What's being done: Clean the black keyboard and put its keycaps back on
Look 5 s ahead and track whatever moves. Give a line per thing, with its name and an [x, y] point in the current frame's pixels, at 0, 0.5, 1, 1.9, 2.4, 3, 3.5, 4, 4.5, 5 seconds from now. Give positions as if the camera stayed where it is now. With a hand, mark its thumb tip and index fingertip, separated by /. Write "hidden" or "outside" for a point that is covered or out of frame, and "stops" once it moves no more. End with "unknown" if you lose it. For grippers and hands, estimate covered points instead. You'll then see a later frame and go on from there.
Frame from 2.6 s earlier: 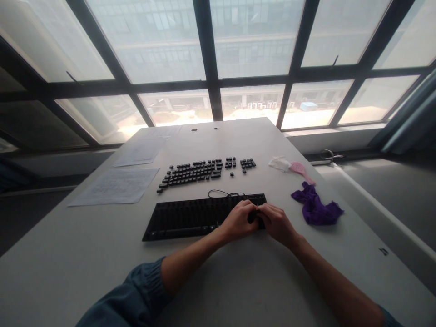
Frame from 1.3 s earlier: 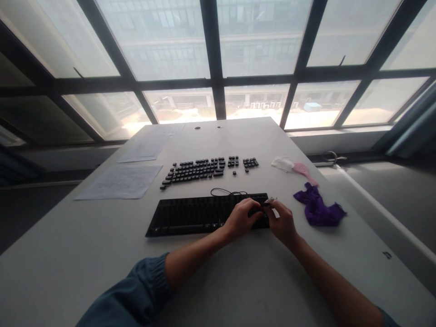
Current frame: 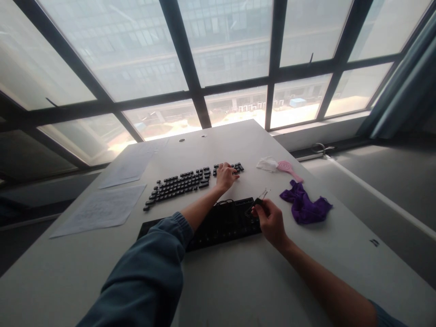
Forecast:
wire keycap puller with black handle: [260, 200] [258, 202] [253, 208] [256, 209] [255, 212] [257, 207] [259, 202] [264, 198] stops
small black keycap: hidden hidden hidden hidden hidden [254, 213] [254, 211] [257, 210] [257, 213] [240, 170]
left hand: [239, 174]/[237, 172] [241, 210]/[245, 211] [243, 220]/[248, 221] [255, 225]/[253, 222] [255, 224]/[254, 221] [255, 224]/[254, 216] [250, 218]/[255, 218] [255, 216]/[257, 213] [252, 214]/[255, 213] [242, 173]/[242, 172]
right hand: [255, 205]/[255, 208] [256, 208]/[256, 209] [254, 213]/[252, 217] [256, 213]/[254, 215] [255, 216]/[252, 218] [257, 212]/[254, 215] [256, 206]/[257, 211] [260, 203]/[260, 208] stops

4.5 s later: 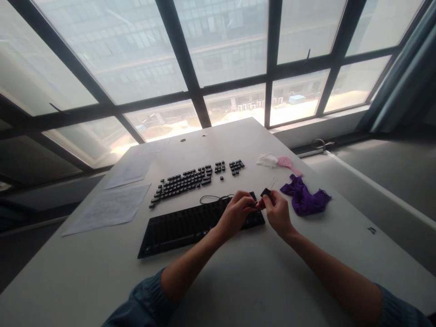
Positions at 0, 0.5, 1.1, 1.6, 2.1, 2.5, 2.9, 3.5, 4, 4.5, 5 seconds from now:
wire keycap puller with black handle: [267, 191] [264, 191] [271, 189] [269, 201] [264, 209] [264, 210] [264, 209] [265, 197] [253, 171] [254, 167] [253, 172]
small black keycap: [258, 205] [241, 167] [241, 170] stops
long black keycap: hidden hidden hidden hidden hidden hidden [258, 214] [262, 202] [251, 176] [251, 175] [248, 174]
left hand: [253, 207]/[256, 206] [242, 170]/[242, 169] [242, 173]/[243, 171] [251, 231]/[256, 222] stops
right hand: [262, 194]/[262, 198] [261, 195]/[261, 200] [267, 193]/[267, 195] [263, 206]/[264, 205] [257, 212]/[266, 218] [260, 212]/[267, 218] [255, 212]/[268, 219] [256, 198]/[266, 206] [246, 174]/[255, 178] [248, 167]/[255, 173] [248, 176]/[252, 176]

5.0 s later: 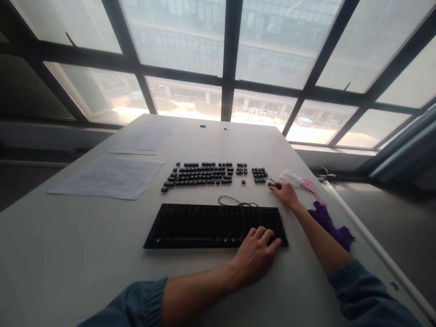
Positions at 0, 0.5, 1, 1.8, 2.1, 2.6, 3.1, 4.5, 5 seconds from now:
wire keycap puller with black handle: [277, 184] [273, 180] [281, 181] [215, 201] [201, 206] [201, 208] [204, 211] stops
black modifier keycap: hidden hidden hidden hidden [160, 244] [150, 245] [165, 193] [168, 193] [161, 197]
left hand: [273, 253]/[282, 243] [274, 252]/[280, 243] [275, 252]/[283, 241] [161, 243]/[162, 236] [163, 253]/[167, 242] [161, 247]/[163, 241] [168, 192]/[171, 183] [173, 192]/[174, 191] [143, 251]/[144, 252]
right hand: [270, 187]/[273, 187] [267, 181]/[272, 185] [271, 182]/[277, 184] [212, 204]/[213, 204] [199, 208]/[199, 209] [200, 211]/[200, 212] [203, 215]/[203, 217] stops

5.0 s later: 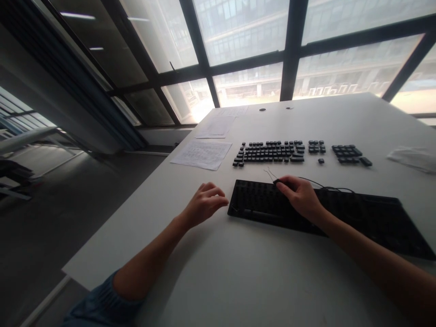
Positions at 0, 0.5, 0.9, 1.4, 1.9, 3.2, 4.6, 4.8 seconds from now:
wire keycap puller with black handle: [276, 181] [276, 180] [275, 181] [275, 181] [275, 181] [239, 196] [243, 202] [244, 201]
left hand: [227, 203]/[227, 204] [230, 204]/[231, 207] [229, 203]/[230, 205] [230, 203]/[232, 207] [231, 204]/[234, 203] [233, 200]/[234, 193] [235, 202]/[233, 205] [236, 200]/[232, 204]
right hand: [276, 183]/[275, 186] [276, 184]/[275, 186] [276, 184]/[275, 186] [276, 184]/[275, 186] [276, 184]/[275, 186] [238, 198]/[240, 201] [242, 204]/[243, 207] [243, 202]/[245, 206]

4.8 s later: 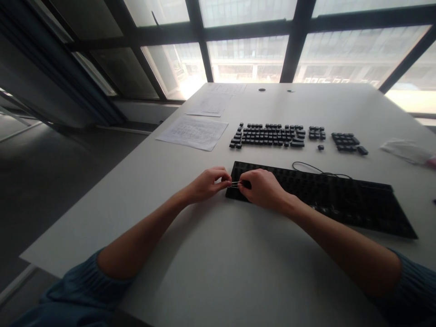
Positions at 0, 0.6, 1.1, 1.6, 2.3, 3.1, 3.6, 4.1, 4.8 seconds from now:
wire keycap puller with black handle: [241, 183] [242, 184] [242, 182] [240, 183] [253, 165] [300, 162] [299, 162] stops
left hand: [233, 183]/[228, 187] [232, 184]/[229, 187] [232, 185]/[230, 187] [233, 186]/[231, 187] [230, 177]/[231, 178] [250, 200]/[252, 194] [246, 195]/[251, 193] [247, 196]/[251, 192] [247, 189]/[250, 191]
right hand: [240, 185]/[242, 189] [240, 186]/[240, 189] [241, 187]/[241, 189] [241, 187]/[241, 189] [250, 172]/[247, 172] [293, 166]/[289, 169] stops

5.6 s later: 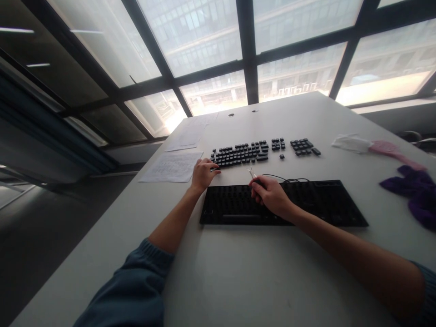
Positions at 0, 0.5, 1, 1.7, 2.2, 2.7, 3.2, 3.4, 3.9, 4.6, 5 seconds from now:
black space bar: [240, 216] [240, 216] [240, 216] [243, 219] [243, 217] [244, 216] [244, 210] [244, 210] [243, 216] [223, 187] [212, 167]
left hand: [220, 171]/[219, 168] [220, 172]/[219, 169] [234, 197]/[236, 193] [248, 224]/[250, 216] [249, 223]/[249, 216] [249, 220]/[247, 214] [247, 214]/[248, 209] [248, 213]/[248, 208] [248, 222]/[250, 216] [224, 190]/[225, 186] [218, 167]/[217, 164]

